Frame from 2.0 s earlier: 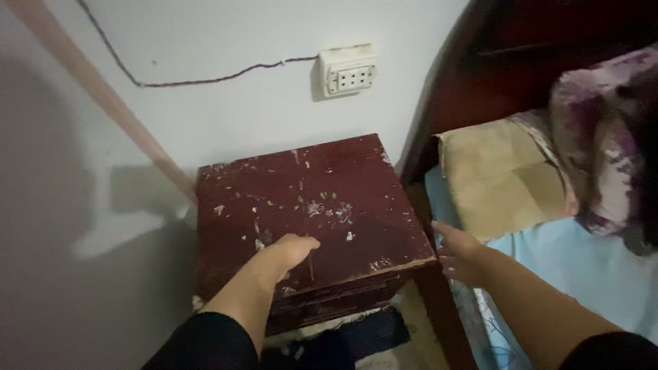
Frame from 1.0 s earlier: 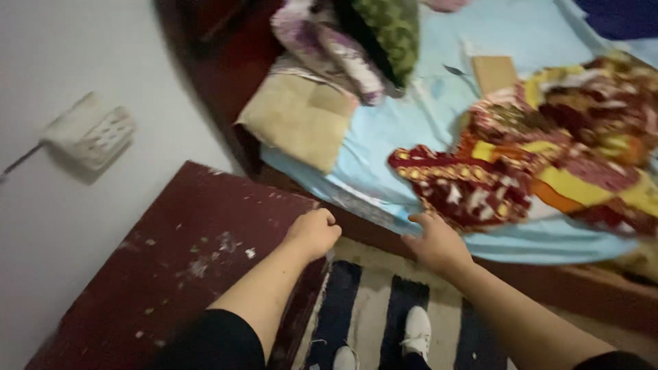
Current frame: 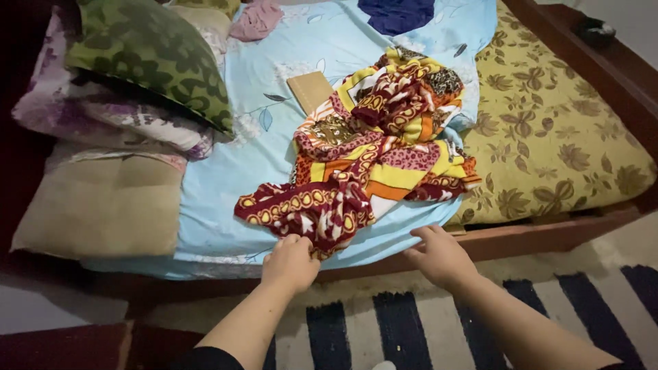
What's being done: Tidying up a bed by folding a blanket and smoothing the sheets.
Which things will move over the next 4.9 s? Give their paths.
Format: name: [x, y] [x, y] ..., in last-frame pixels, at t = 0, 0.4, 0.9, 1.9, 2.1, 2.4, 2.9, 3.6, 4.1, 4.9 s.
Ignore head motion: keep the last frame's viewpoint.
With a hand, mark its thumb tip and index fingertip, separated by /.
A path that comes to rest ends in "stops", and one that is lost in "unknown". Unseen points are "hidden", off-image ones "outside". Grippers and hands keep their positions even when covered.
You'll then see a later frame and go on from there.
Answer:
tan hardcover book: [311, 92] [311, 92] [311, 92] [311, 92] [311, 92] [311, 92] [311, 92] [331, 80] [335, 88] [335, 92]
left hand: [315, 264]/[309, 249] [334, 220]/[326, 209] [335, 141]/[327, 137] [343, 79]/[336, 78] [344, 70]/[339, 70] [345, 48]/[339, 47] [327, 48]/[322, 51] [324, 89]/[318, 95] [323, 94]/[323, 106] [322, 98]/[322, 110]
right hand: [408, 251]/[413, 235] [408, 205]/[414, 190] [393, 136]/[398, 127] [381, 66]/[385, 65] [379, 60]/[382, 58] [376, 44]/[378, 46] [350, 43]/[356, 47] [344, 78]/[351, 83] [347, 91]/[350, 102] [347, 94]/[351, 104]

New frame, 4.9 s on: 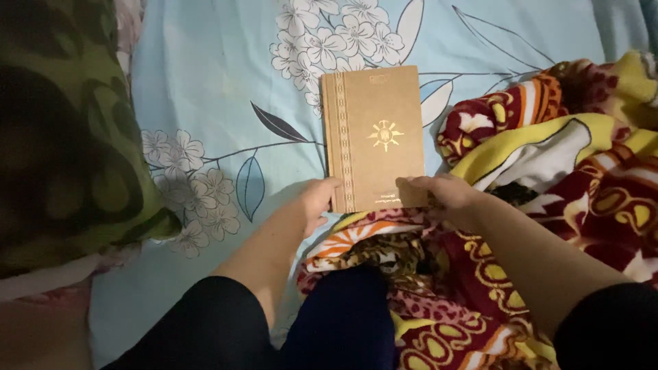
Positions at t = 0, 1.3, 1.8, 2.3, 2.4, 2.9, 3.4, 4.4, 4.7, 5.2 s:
tan hardcover book: [373, 140] outside hidden hidden hidden hidden hidden hidden hidden hidden
right hand: [411, 180]/[414, 188] outside unknown

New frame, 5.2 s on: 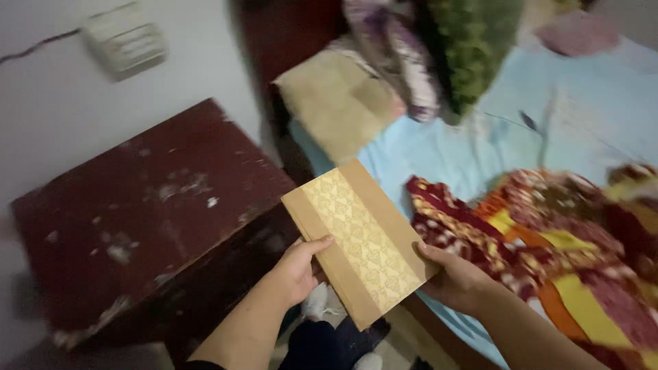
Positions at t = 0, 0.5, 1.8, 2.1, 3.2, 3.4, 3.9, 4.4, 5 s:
tan hardcover book: [360, 243] [200, 223] [69, 181] [77, 176] [70, 184] [70, 184] [70, 184] hidden hidden
left hand: [329, 237]/[329, 233] [195, 233]/[202, 226] [65, 209]/[71, 204] [77, 211]/[76, 203] [132, 217]/[131, 214] [160, 208]/[163, 195] [265, 255]/[272, 222] outside outside
right hand: [423, 244]/[408, 246] [287, 222]/[290, 230] [168, 206]/[178, 202] [150, 190]/[169, 185] [267, 220]/[288, 203] [287, 220]/[314, 205] [389, 292]/[416, 280] outside outside

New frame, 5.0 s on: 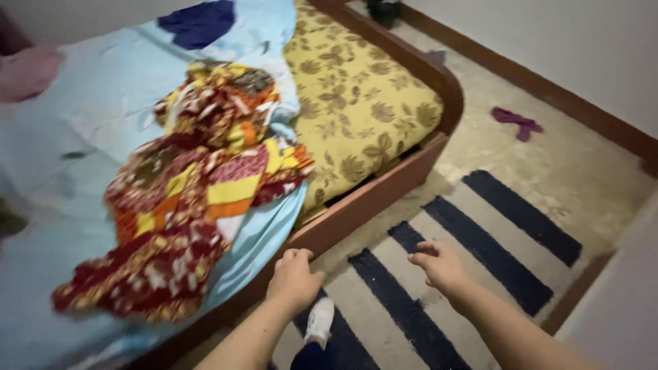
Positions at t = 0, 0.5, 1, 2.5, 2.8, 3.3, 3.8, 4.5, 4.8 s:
red and yellow patterned fleece blanket: [195, 190] [195, 190] [195, 190] [195, 190] [195, 190] [240, 173] [239, 186] [236, 164] [226, 150]
left hand: [319, 275]/[309, 254] [373, 174]/[362, 167] [341, 144]/[334, 138] [226, 106]/[211, 107] [214, 116]/[191, 117] [228, 150]/[203, 155] [228, 157]/[211, 158] [210, 128]/[203, 131] [204, 99]/[187, 104]
right hand: [413, 257]/[418, 250] [460, 179]/[464, 178] [405, 130]/[408, 133] [264, 75]/[274, 85] [243, 87]/[249, 77] [237, 121]/[237, 98] [250, 137]/[241, 115] [241, 100]/[233, 93] [224, 70]/[219, 63]

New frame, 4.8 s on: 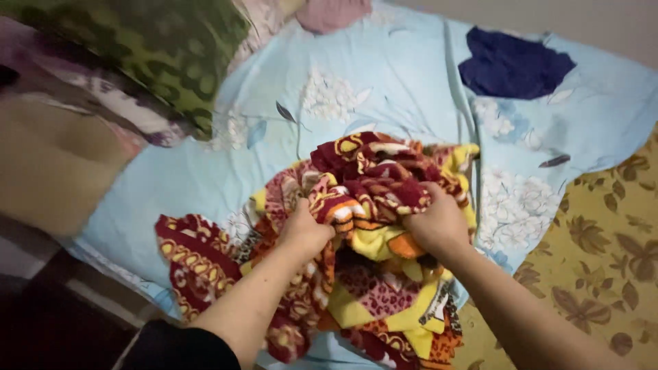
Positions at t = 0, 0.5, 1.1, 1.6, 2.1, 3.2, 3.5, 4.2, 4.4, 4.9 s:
red and yellow patterned fleece blanket: [344, 236] [339, 243] [335, 249] [332, 231] [320, 232] [319, 240] [298, 232] [242, 271] [222, 287] [120, 318]
left hand: [330, 231]/[310, 209] [347, 303]/[296, 184] [304, 260]/[307, 219] [259, 219]/[259, 169] [205, 201]/[218, 164] [314, 364]/[256, 285] [249, 304]/[248, 278] outside outside outside
right hand: [407, 215]/[417, 187] [349, 238]/[360, 217] [369, 265]/[364, 223] [342, 304]/[407, 225] [291, 273]/[313, 225] [277, 275]/[238, 282] [241, 250]/[194, 273] [251, 268]/[274, 281] [215, 271]/[262, 286] [9, 283]/outside

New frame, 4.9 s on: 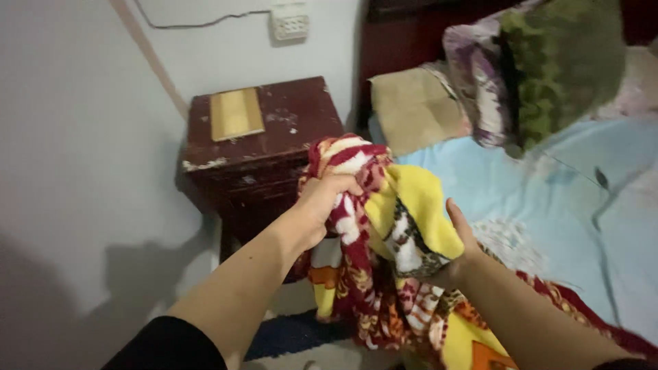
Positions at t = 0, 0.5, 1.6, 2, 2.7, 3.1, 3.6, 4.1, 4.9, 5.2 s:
red and yellow patterned fleece blanket: [386, 247] [270, 178] [181, 132] [172, 55] [210, 19] [231, 53] [255, 85] [253, 91] [247, 85] [247, 85]
left hand: [354, 186]/[356, 191] [261, 152]/[279, 155] [197, 108]/[207, 112] [193, 31]/[194, 39] [204, 2]/[209, 11] [226, 42]/[228, 50] [253, 77]/[231, 93] [267, 79]/[231, 84] [348, 139]/[332, 135] [374, 165]/[365, 161]
right hand: [451, 202]/[405, 214] [341, 161]/[318, 175] [267, 127]/[254, 135] [265, 51]/[253, 61] [273, 28]/[263, 36] [278, 60]/[275, 61] [303, 87]/[308, 99] [327, 102]/[336, 108] [401, 193]/[412, 201] [434, 257]/[443, 268]

